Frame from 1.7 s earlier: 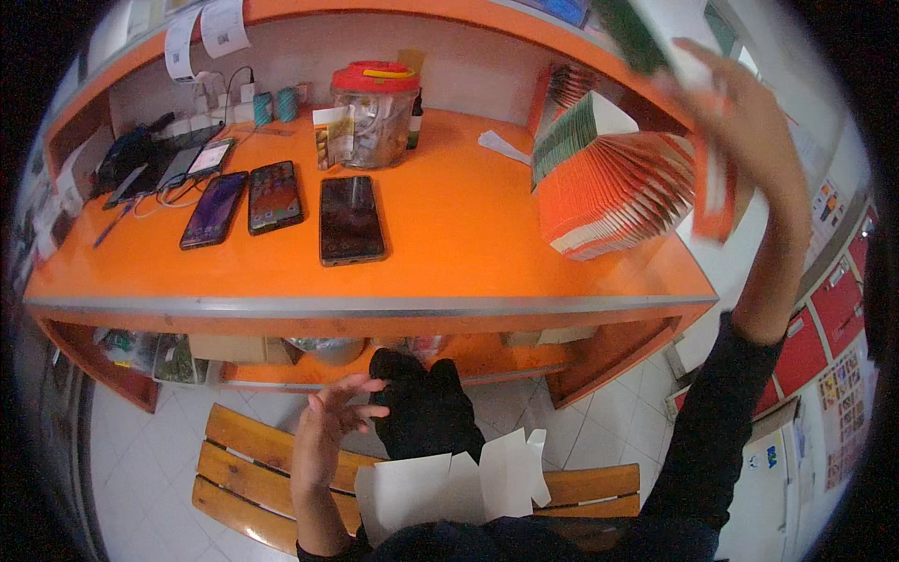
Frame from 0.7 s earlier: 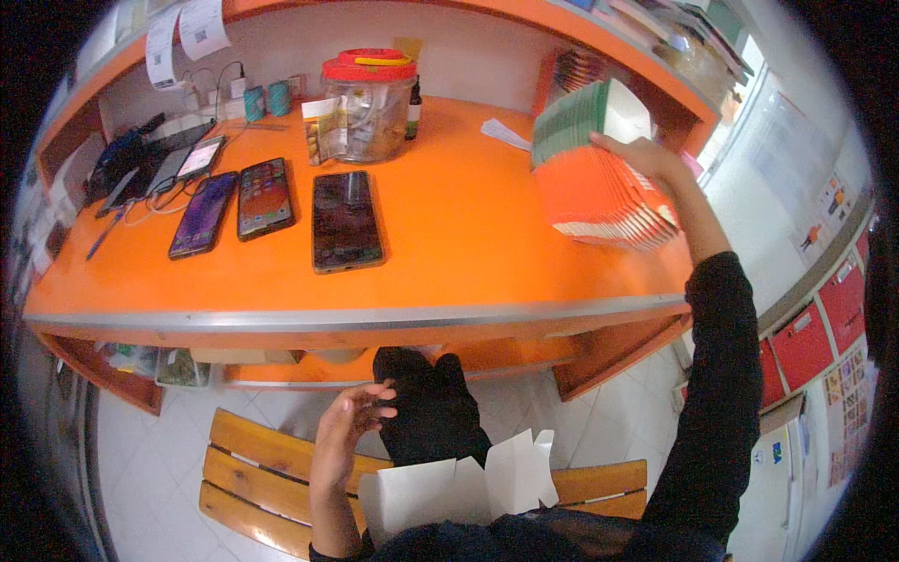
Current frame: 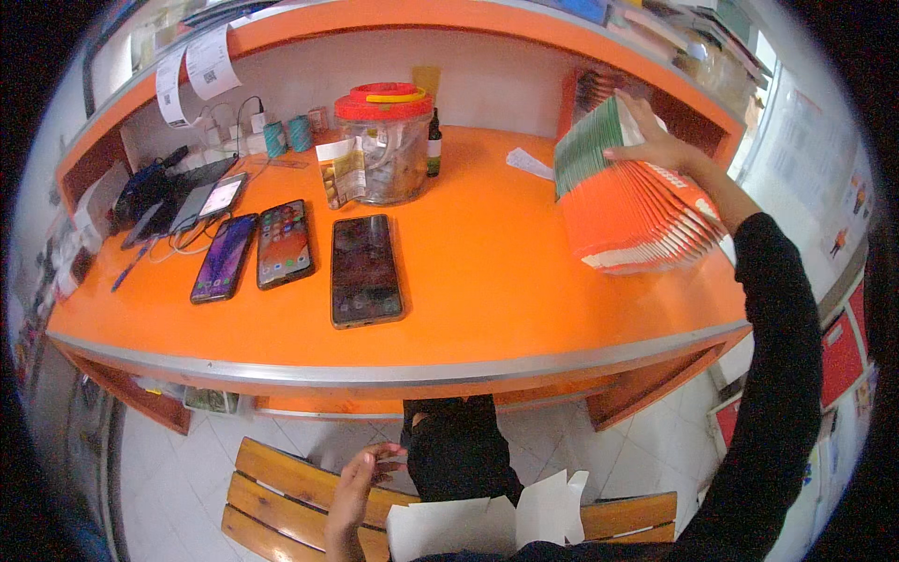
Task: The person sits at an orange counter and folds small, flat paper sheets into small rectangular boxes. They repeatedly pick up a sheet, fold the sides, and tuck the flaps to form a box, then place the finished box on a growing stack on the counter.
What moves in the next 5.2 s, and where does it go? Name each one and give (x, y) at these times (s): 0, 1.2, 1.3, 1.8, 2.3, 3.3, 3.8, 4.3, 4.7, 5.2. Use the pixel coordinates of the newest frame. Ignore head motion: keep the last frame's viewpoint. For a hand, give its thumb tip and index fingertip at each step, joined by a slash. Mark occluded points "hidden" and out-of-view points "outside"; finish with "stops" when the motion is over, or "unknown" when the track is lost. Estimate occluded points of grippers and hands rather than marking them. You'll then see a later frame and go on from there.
green and orange paper box: (643, 143) hidden hidden (628, 118) stops
green and orange paper box: (478, 525) (467, 535) (466, 536) (460, 532) (460, 536) (469, 418) (528, 398) (536, 418) (519, 435) (515, 428)
left hand: (366, 452)/(394, 447) (441, 505)/(435, 500) (445, 504)/(438, 500) (394, 501)/(400, 478) (391, 499)/(428, 484) (453, 516)/(340, 440) (498, 492)/(434, 440) (519, 501)/(513, 453) (481, 501)/(453, 465) (477, 489)/(462, 476)
right hand: (611, 157)/(615, 92) (503, 498)/(488, 456) (494, 519)/(478, 481) (475, 508)/(470, 501) (485, 536)/(484, 532) (473, 523)/(503, 503) (527, 503)/(585, 415) (513, 488)/(564, 410) (503, 477)/(515, 446) (490, 475)/(504, 446)

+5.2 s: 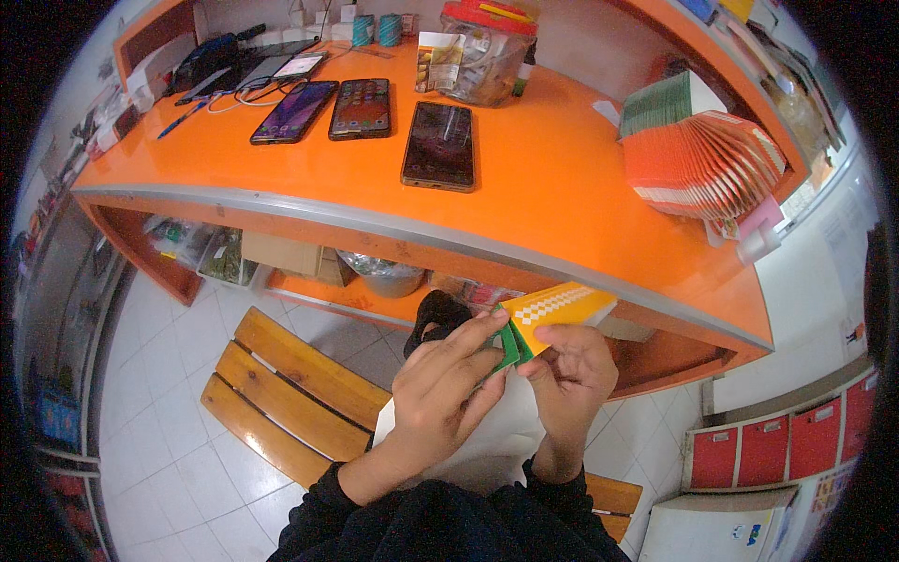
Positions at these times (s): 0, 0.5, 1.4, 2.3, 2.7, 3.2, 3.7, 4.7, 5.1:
green and orange paper box: (541, 337) (527, 341) (435, 322) (425, 334) (419, 337) (497, 295) (520, 279) (567, 421) (578, 399)
left hand: (501, 375)/(492, 355) (489, 374)/(468, 303) (461, 315)/(460, 271) (473, 374)/(450, 352) (481, 412)/(481, 399) (482, 429)/(451, 392) (470, 392)/(423, 301) (519, 407)/(502, 380) (499, 393)/(497, 373)
right hand: (519, 361)/(543, 332) (512, 409)/(507, 361) (467, 357)/(479, 317) (479, 367)/(485, 341) (557, 436)/(481, 389) (556, 378)/(581, 289) (556, 396)/(584, 330) (501, 419)/(520, 383) (515, 403)/(512, 375)

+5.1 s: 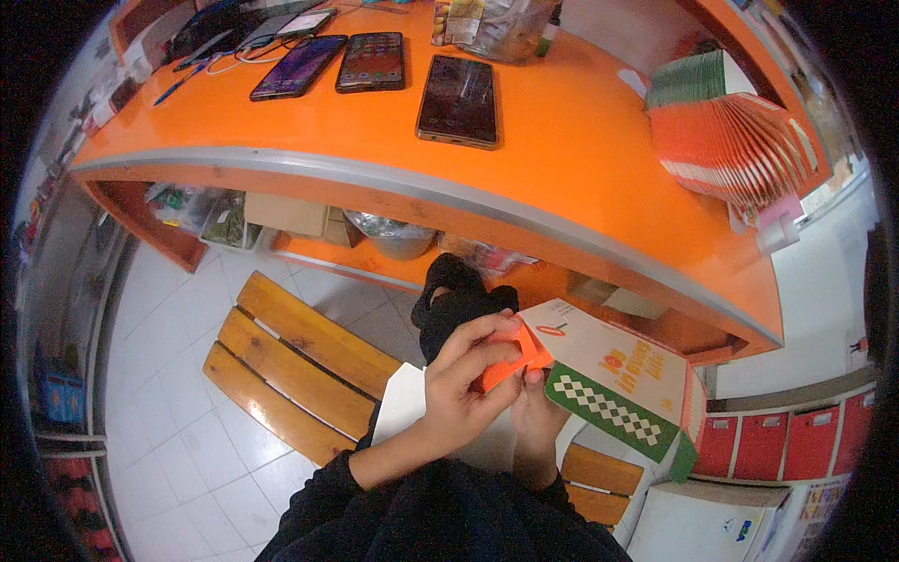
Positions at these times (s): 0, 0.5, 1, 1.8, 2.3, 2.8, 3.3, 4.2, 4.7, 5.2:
green and orange paper box: (597, 379) (610, 337) (493, 306) (393, 305) (369, 344) (378, 330) (439, 316) (486, 362) (520, 389) (522, 407)
left hand: (516, 370)/(515, 348) (541, 402)/(532, 334) (443, 300)/(430, 303) (404, 307)/(402, 298) (430, 348)/(426, 338) (444, 338)/(432, 320) (429, 340)/(402, 299) (473, 339)/(411, 266) (521, 363)/(519, 303) (549, 403)/(560, 351)
right hand: (529, 379)/(527, 348) (550, 377)/(534, 346) (526, 388)/(581, 361) (455, 361)/(460, 340) (471, 338)/(481, 319) (465, 343)/(477, 326) (498, 350)/(519, 306) (516, 357)/(588, 318) (541, 377)/(613, 324) (585, 360)/(623, 307)

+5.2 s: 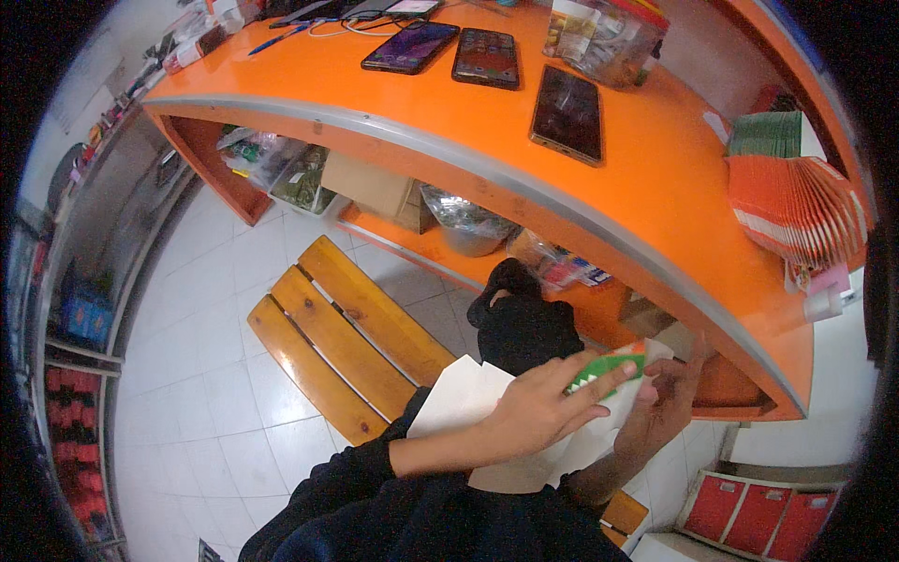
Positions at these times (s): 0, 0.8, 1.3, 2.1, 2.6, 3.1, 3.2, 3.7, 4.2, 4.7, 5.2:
green and orange paper box: (576, 414) (543, 399) (537, 400) (547, 398) (542, 385) (524, 396) (519, 403) (523, 401) (524, 400) (517, 398) (508, 374)
left hand: (599, 416)/(623, 367) (543, 346)/(544, 333) (532, 331)/(531, 324) (552, 363)/(536, 343) (541, 326)/(516, 284) (566, 377)/(575, 355) (569, 384)/(573, 366) (563, 383)/(567, 369) (566, 381)/(569, 365) (545, 372)/(554, 363) (551, 365)/(551, 336)
right hand: (644, 380)/(683, 339) (556, 360)/(576, 346) (553, 364)/(571, 351) (545, 384)/(572, 344) (592, 374)/(620, 338) (585, 383)/(594, 369) (585, 378)/(596, 366) (593, 360)/(595, 347) (599, 358)/(604, 344) (573, 374)/(598, 369) (537, 386)/(561, 365)

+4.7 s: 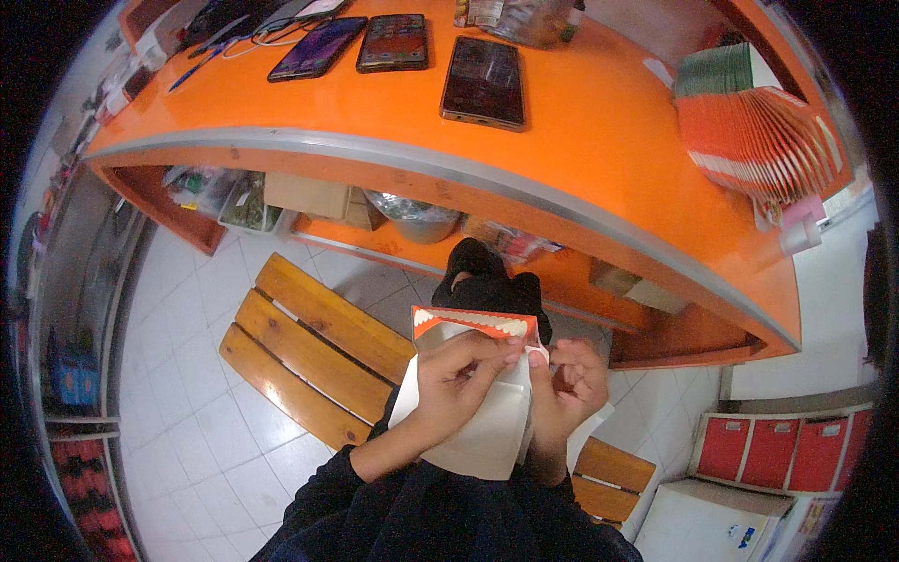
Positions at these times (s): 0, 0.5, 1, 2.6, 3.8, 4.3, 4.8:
green and orange paper box: (478, 389) (462, 366) (499, 386) (527, 344) (754, 108) (774, 79) (774, 76)
left hand: (503, 358)/(509, 347) (504, 351)/(498, 320) (467, 320)/(465, 294) (409, 303)/(447, 273) (445, 280)/(462, 276) (446, 367)/(447, 335) (463, 338)/(452, 324)
right hand: (533, 355)/(558, 346) (497, 373)/(517, 348) (532, 363)/(574, 320) (575, 425)/(563, 334) (735, 97)/(741, 114) (772, 82)/(792, 94) (530, 322)/(540, 254)

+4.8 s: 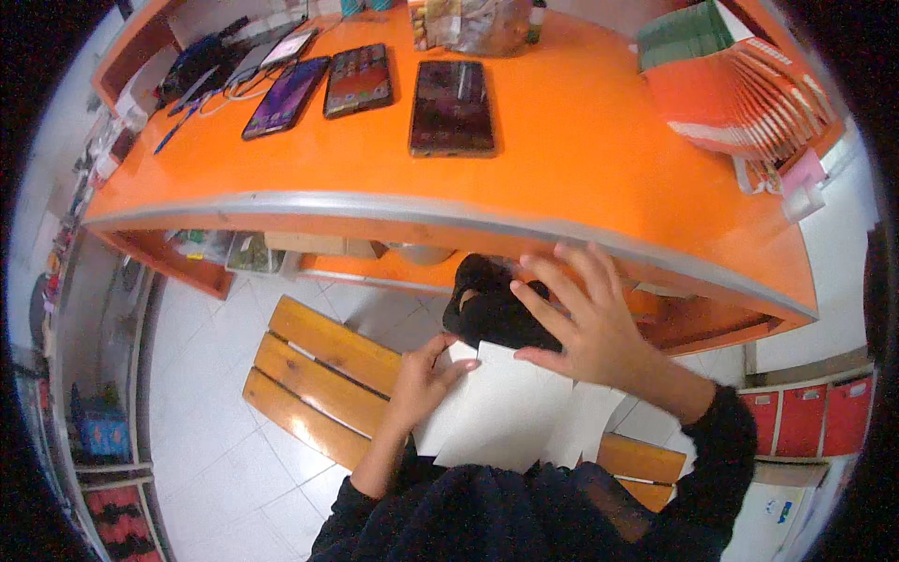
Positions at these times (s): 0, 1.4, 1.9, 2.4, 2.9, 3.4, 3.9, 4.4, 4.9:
green, orange and yellow box sheet: (506, 407) (505, 427) (594, 334) (587, 315) (576, 361) (576, 327) (603, 323) (600, 326) (594, 336)
left hand: (472, 364)/(460, 351) (439, 400)/(465, 363) (454, 377)/(444, 320) (555, 343)/(500, 265) (557, 377)/(563, 320) (495, 329)/(491, 313) (519, 354)/(521, 331) (522, 371)/(524, 351) (505, 357)/(501, 342)
right hand: (533, 347)/(533, 279) (528, 378)/(528, 376) (679, 306)/(686, 292) (561, 357)/(566, 336) (578, 301)/(586, 260) (511, 335)/(520, 311) (530, 329)/(542, 309) (538, 339)/(551, 318) (515, 352)/(529, 328)

